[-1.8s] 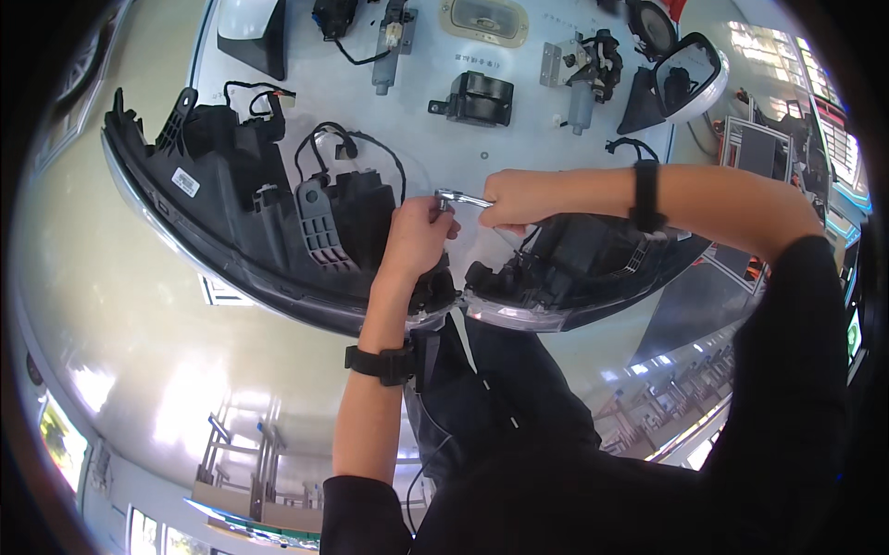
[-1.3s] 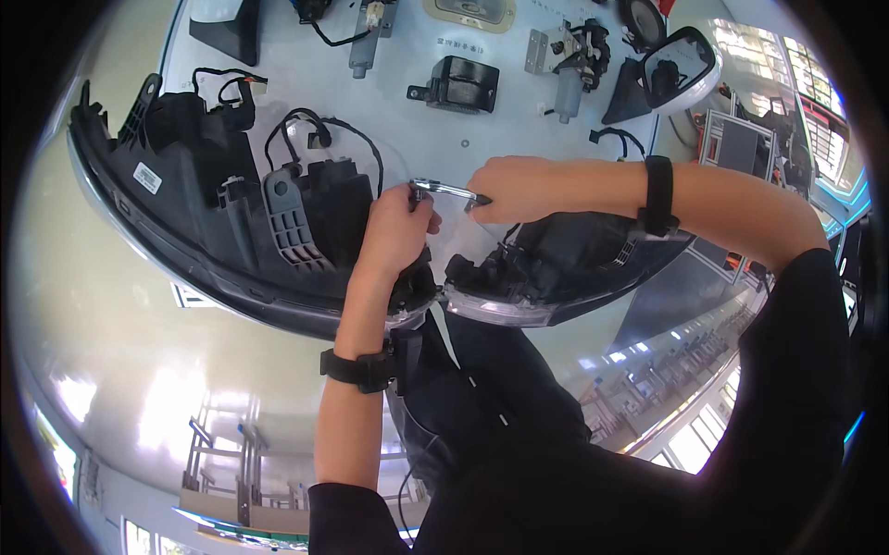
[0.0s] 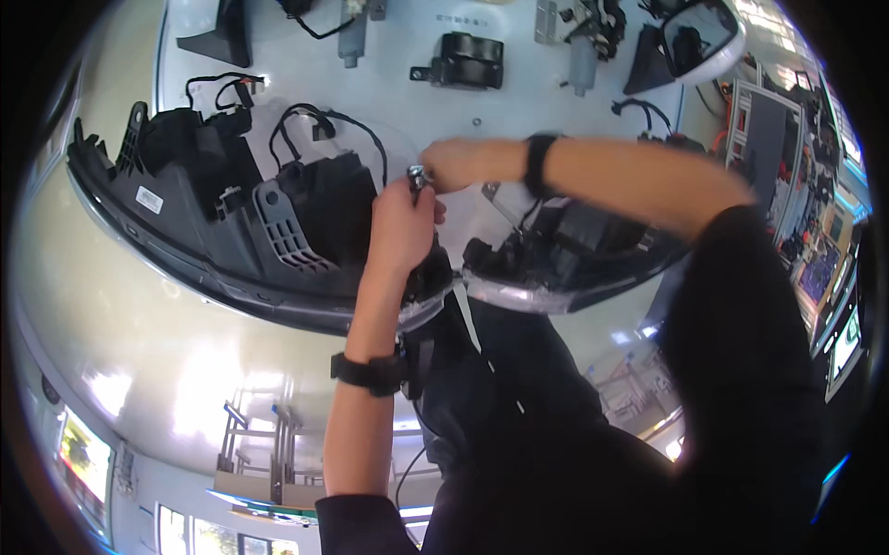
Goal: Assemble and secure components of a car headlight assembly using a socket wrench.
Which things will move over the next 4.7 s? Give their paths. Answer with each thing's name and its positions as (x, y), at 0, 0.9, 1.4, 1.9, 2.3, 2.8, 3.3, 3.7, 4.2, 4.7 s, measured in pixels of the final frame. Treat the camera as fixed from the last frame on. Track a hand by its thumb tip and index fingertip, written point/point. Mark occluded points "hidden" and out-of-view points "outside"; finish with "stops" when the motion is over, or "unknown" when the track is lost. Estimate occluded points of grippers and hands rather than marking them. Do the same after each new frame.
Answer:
chrome ratchet socket wrench with black handle: (420, 172) (425, 182) (404, 189) (429, 184) (400, 181) (400, 194) (388, 185) (426, 78) (560, 240) (577, 264)
left hand: (428, 196)/(429, 200) (429, 196)/(424, 203) (424, 201)/(424, 207) (429, 199)/(426, 206) (427, 206)/(430, 209) (415, 216)/(417, 209) (416, 216)/(407, 213) (402, 231)/(411, 208) (397, 248)/(397, 244) (390, 237)/(382, 235)
right hand: (422, 196)/(427, 191) (435, 192)/(440, 188) (423, 195)/(434, 187) (439, 189)/(447, 184) (425, 188)/(433, 181) (415, 197)/(417, 191) (408, 191)/(409, 192) (434, 97)/(441, 85) (567, 246)/(572, 228) (577, 299)/(581, 268)

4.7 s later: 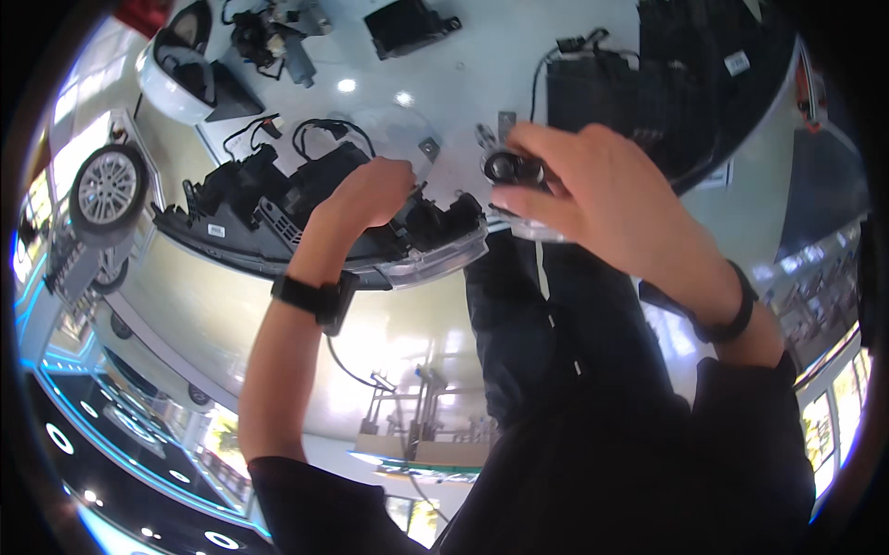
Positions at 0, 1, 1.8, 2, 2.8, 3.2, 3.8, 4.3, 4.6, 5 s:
chrome ratchet socket wrench with black handle: (518, 168) (428, 111) (398, 110) (392, 108) (392, 125) (384, 102) (373, 75) hidden hidden hidden
left hand: (410, 189)/(407, 189) (477, 268)/(482, 258) (490, 293)/(471, 291) (436, 284)/(404, 293) (401, 264)/(371, 270) (404, 259)/(373, 263) (420, 263)/(381, 269) (600, 382)/(604, 379) (578, 426)/(573, 429) (515, 458)/(514, 465)
right hand: (522, 209)/(538, 172) (415, 113)/(446, 96) (375, 123)/(388, 114) (372, 120)/(384, 114) (386, 136)/(395, 127) (375, 134)/(391, 126) (367, 97)/(373, 88) (559, 184)/(542, 164) (566, 359)/(564, 350) (564, 347)/(541, 337)

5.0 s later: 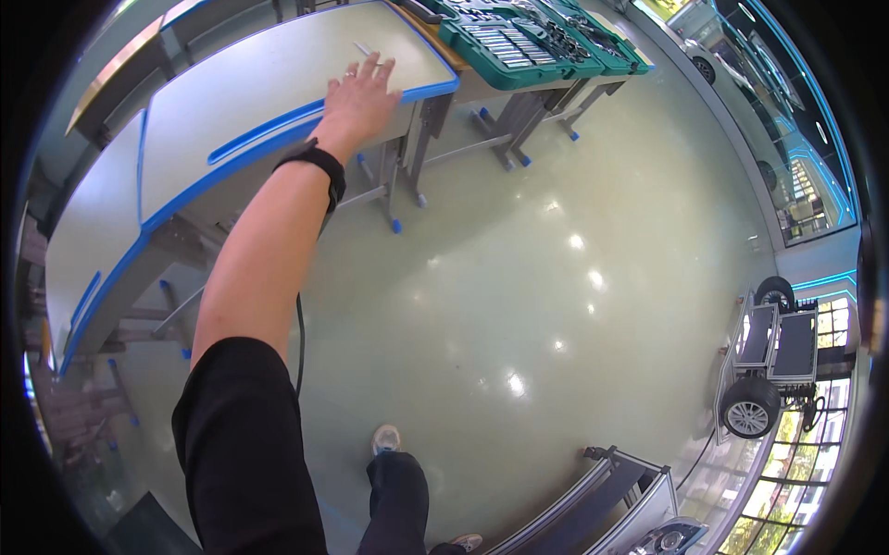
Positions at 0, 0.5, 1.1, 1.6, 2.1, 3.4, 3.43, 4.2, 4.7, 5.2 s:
silver L-shaped hex key: (365, 53) (362, 51) outside outside outside outside outside outside outside outside
left hand: (395, 111)/(391, 76) (380, 71)/(379, 70) outside outside outside outside outside outside outside outside

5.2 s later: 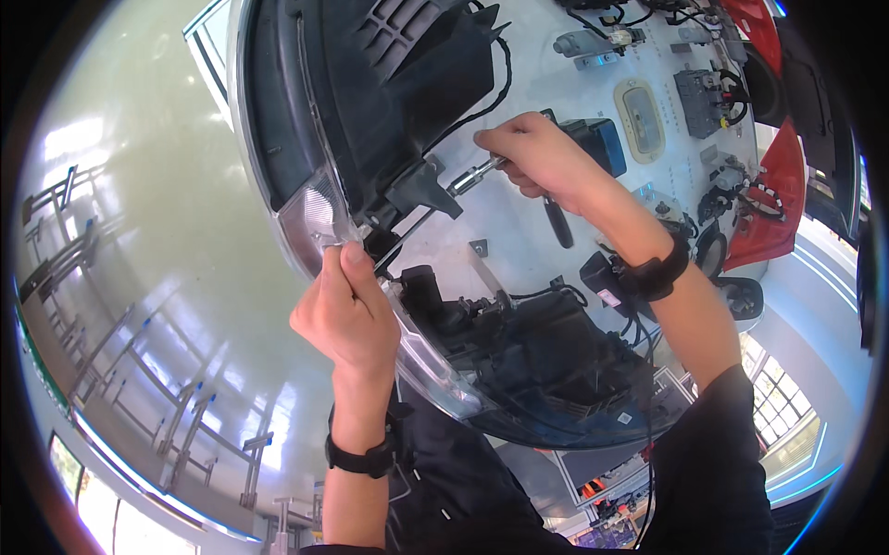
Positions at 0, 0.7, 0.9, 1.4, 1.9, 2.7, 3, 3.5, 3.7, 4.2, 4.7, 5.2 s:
chrome ratchet socket wrench with black handle: (501, 160) (499, 161) (507, 157) (505, 146) (521, 156) (501, 148) (492, 150) (491, 146) (530, 135) (514, 149) (499, 151) (482, 154)
left hand: (351, 240)/(363, 272) (364, 233)/(379, 265) (367, 226)/(382, 260) (364, 228)/(377, 270) (365, 232)/(377, 272) (347, 242)/(374, 284) (330, 250)/(362, 291) (335, 247)/(367, 290) (332, 248)/(362, 293) (333, 247)/(362, 295) unknown
right hand: (481, 143)/(515, 164) (483, 127)/(492, 154) (501, 110)/(504, 146) (500, 105)/(505, 135) (493, 133)/(515, 149) (483, 126)/(485, 155) (480, 129)/(487, 162) (477, 129)/(473, 154) (505, 114)/(497, 132) (492, 130)/(514, 174) (471, 140)/(502, 171) (480, 116)/(472, 148)

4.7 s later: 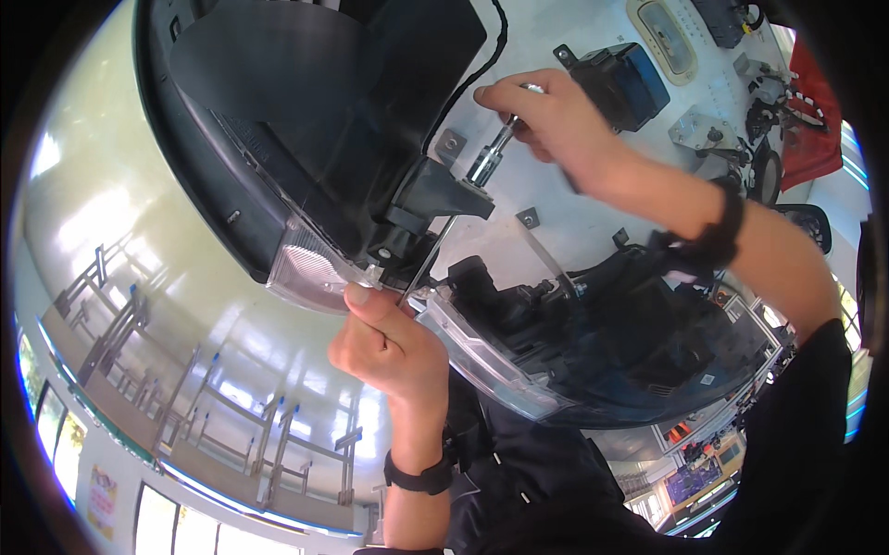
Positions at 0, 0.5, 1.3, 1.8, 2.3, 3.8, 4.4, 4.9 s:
chrome ratchet socket wrench with black handle: (521, 111) (502, 118) (557, 109) (571, 131) (564, 112) (576, 117) (527, 84) (572, 93)
silver L-shaped hex key: (429, 262) (431, 257) (439, 256) (416, 274) (411, 277) (424, 261) (423, 267) (438, 263)
right hand: (483, 107)/(533, 135) (485, 75)/(488, 114) (510, 64)/(526, 94) (531, 56)/(539, 80) (576, 64)/(552, 97) (551, 64)/(564, 113) (535, 51)/(500, 75) (553, 59)/(564, 112)

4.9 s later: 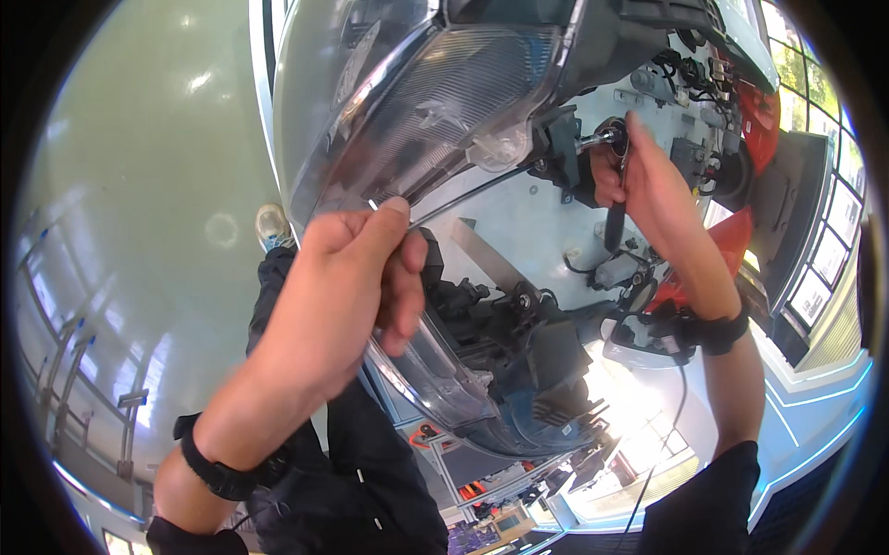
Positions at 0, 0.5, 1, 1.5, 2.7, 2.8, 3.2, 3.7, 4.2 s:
chrome ratchet socket wrench with black handle: (618, 150) (573, 145) (582, 150) stops
silver L-shaped hex key: (467, 196) (441, 200) (435, 182) (456, 175) (467, 202) (458, 198) (473, 202) (463, 180) (456, 195)
left hand: (399, 199)/(405, 265) (370, 214)/(395, 274) (363, 214)/(323, 253) (375, 201)/(341, 211) (416, 274)/(406, 227) (399, 240)/(391, 219) (415, 216)/(402, 211) (407, 207)/(412, 241) (436, 248)/(411, 239)
right hand: (630, 123)/(595, 157) (586, 120)/(577, 150) (587, 126)/(574, 157) (601, 122)/(583, 150) stops

